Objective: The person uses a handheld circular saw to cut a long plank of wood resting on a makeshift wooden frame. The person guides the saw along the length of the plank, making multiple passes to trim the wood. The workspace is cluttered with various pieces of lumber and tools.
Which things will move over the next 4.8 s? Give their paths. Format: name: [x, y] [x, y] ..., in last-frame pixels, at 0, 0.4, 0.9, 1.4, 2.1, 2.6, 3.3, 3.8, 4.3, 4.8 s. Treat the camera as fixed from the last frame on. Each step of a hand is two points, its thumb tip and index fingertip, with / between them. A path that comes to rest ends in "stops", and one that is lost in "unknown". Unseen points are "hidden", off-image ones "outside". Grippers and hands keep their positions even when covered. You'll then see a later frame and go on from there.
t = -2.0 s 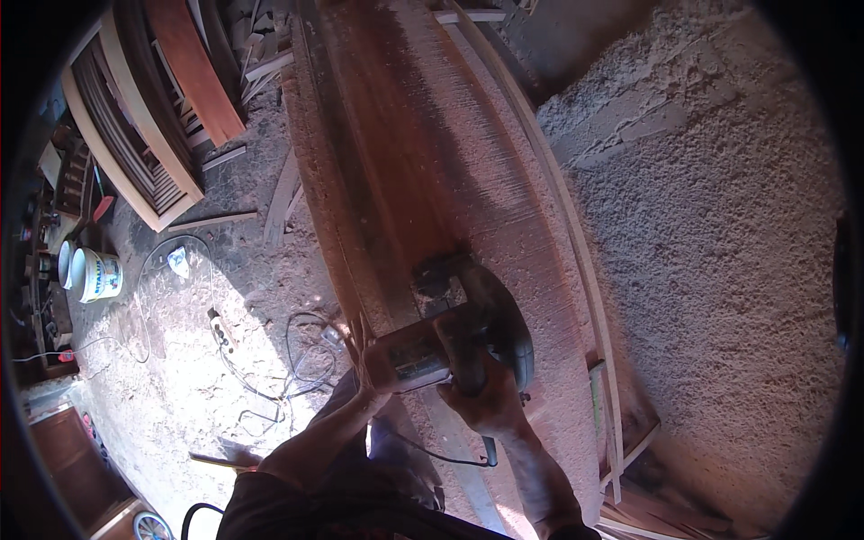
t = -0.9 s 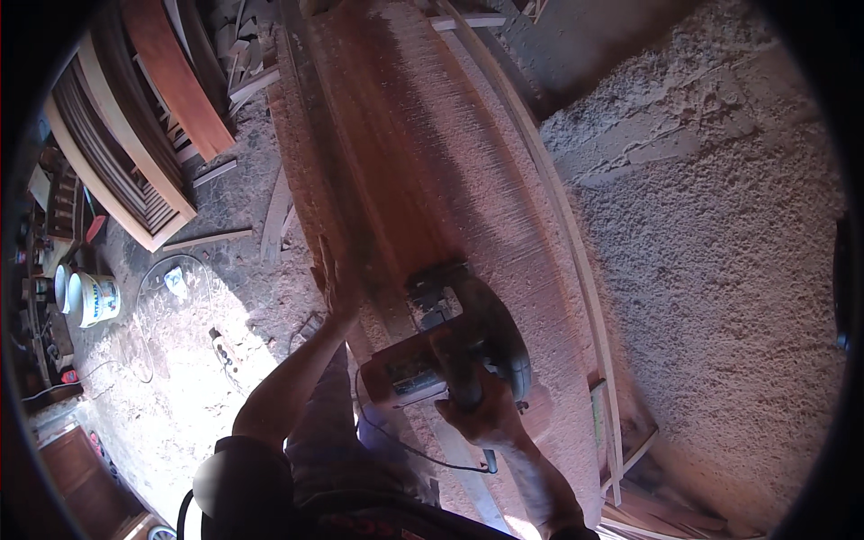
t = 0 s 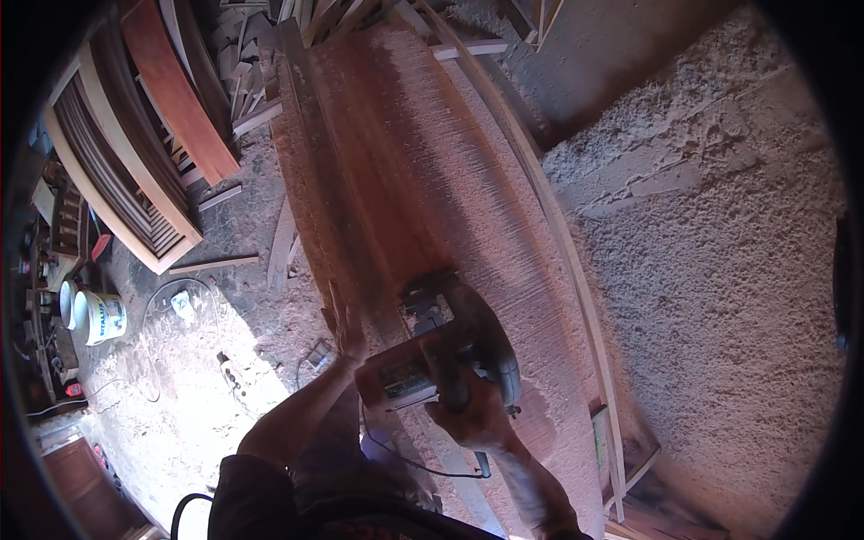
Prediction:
handheld circular saw: [445, 351] [436, 332] [427, 308] [427, 296] [412, 271] [402, 250] [389, 220] [380, 197] [370, 174] [362, 152]
left hand: [350, 308]/[340, 283] [383, 310]/[378, 282] [379, 324]/[377, 297] [330, 263]/[323, 235] [318, 206]/[314, 180] [319, 212]/[313, 185] [316, 208]/[310, 184] [321, 216]/[317, 193] [335, 222]/[329, 197] [339, 224]/[332, 199]
right hand: [431, 407]/[442, 375] [421, 387]/[432, 357] [412, 363]/[422, 327] [410, 355]/[422, 317] [396, 330]/[406, 297] [388, 306]/[401, 270] [372, 271]/[387, 242] [362, 243]/[377, 218] [352, 214]/[366, 193] [343, 188]/[359, 168]

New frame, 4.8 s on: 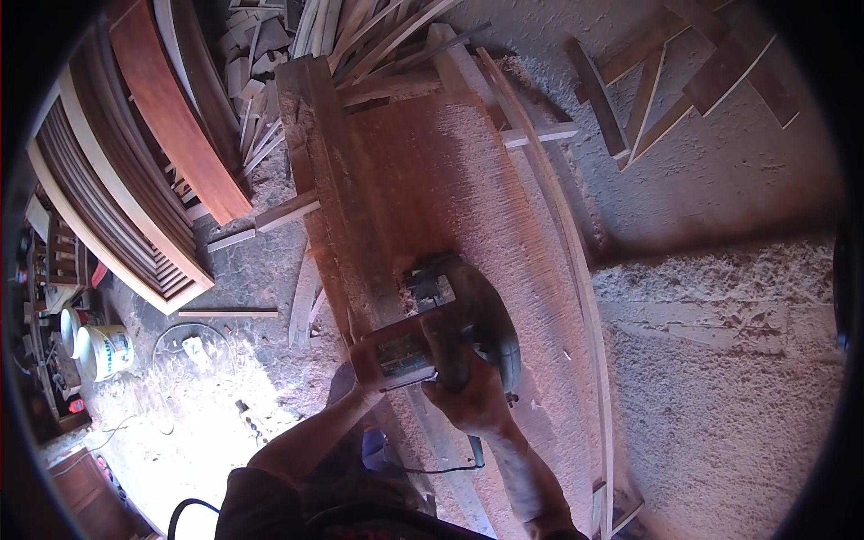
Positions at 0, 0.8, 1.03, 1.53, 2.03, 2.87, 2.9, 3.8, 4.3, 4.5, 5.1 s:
handheld circular saw: [443, 333] [441, 324] [437, 317] [428, 292] [417, 264] [402, 217] [402, 216] [399, 207] [392, 188] [388, 176] [380, 154]
left hand: [390, 346]/[381, 319] [333, 235]/[318, 209] [335, 237]/[324, 210] [332, 238]/[321, 213] [340, 247]/[327, 219] [371, 267]/[358, 234] [372, 267]/[359, 235] [325, 251]/[311, 185] [327, 260]/[313, 191] [326, 262]/[313, 202] [332, 266]/[317, 190]
right hand: [427, 384]/[439, 351] [424, 382]/[438, 347] [419, 374]/[433, 339] [412, 353]/[425, 322] [401, 319]/[415, 294] [383, 266]/[401, 242] [382, 263]/[400, 239] [381, 255]/[397, 230] [373, 235]/[390, 212] [368, 220]/[385, 199] [363, 192]/[378, 180]

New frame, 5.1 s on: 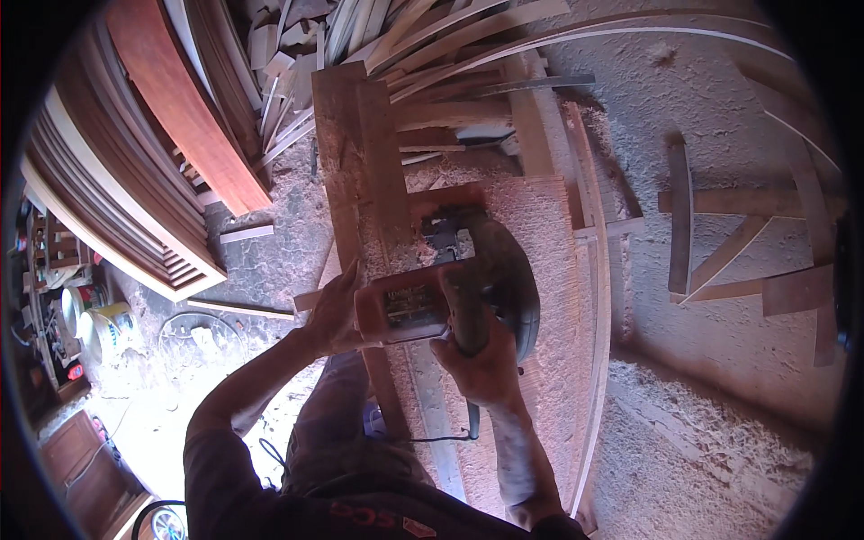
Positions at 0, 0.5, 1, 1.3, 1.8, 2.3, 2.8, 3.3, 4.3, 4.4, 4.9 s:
handheld circular saw: [458, 286] [457, 273] [453, 255] [449, 241] [448, 222] [444, 204] [439, 182] [459, 210] outside outside outside
left hand: [376, 343]/[363, 259] [377, 347]/[374, 271] [377, 345]/[380, 277] [377, 348]/[379, 275] [380, 349]/[376, 274] [380, 349]/[363, 266] [385, 348]/[368, 259] [379, 346]/[368, 277] unknown
right hand: [436, 341]/[451, 319] [435, 329]/[449, 304] [430, 309]/[445, 287] [429, 290]/[444, 272] [424, 268]/[441, 254] [420, 246]/[435, 233] [415, 213]/[431, 198] [440, 292]/[462, 258] outside outside outside

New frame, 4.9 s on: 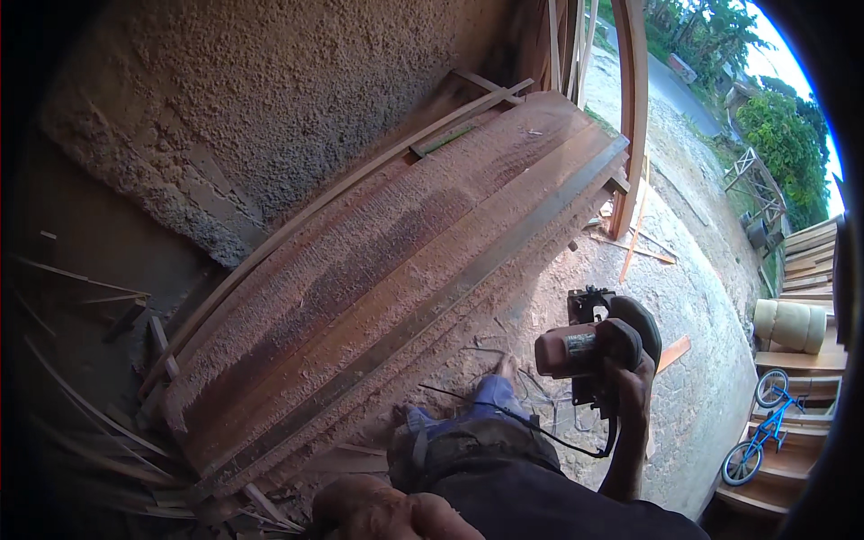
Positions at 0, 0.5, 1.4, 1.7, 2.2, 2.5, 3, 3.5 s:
handheld circular saw: [601, 346] [633, 317] [630, 273] [624, 235] [623, 235] [613, 241] [604, 253] [612, 275]
left hand: outside [458, 368]/[480, 364] [468, 346]/[469, 326] [476, 365]/[463, 345] [462, 332]/[441, 346] [461, 336]/[440, 353] [467, 318]/[438, 337] [461, 337]/[429, 342]
right hand: [607, 364]/[609, 336] [639, 329]/[634, 311] [639, 276]/[632, 270] [626, 233]/[611, 226] [618, 220]/[610, 231] [611, 229]/[606, 237] [608, 248]/[596, 250] [618, 285]/[614, 278]

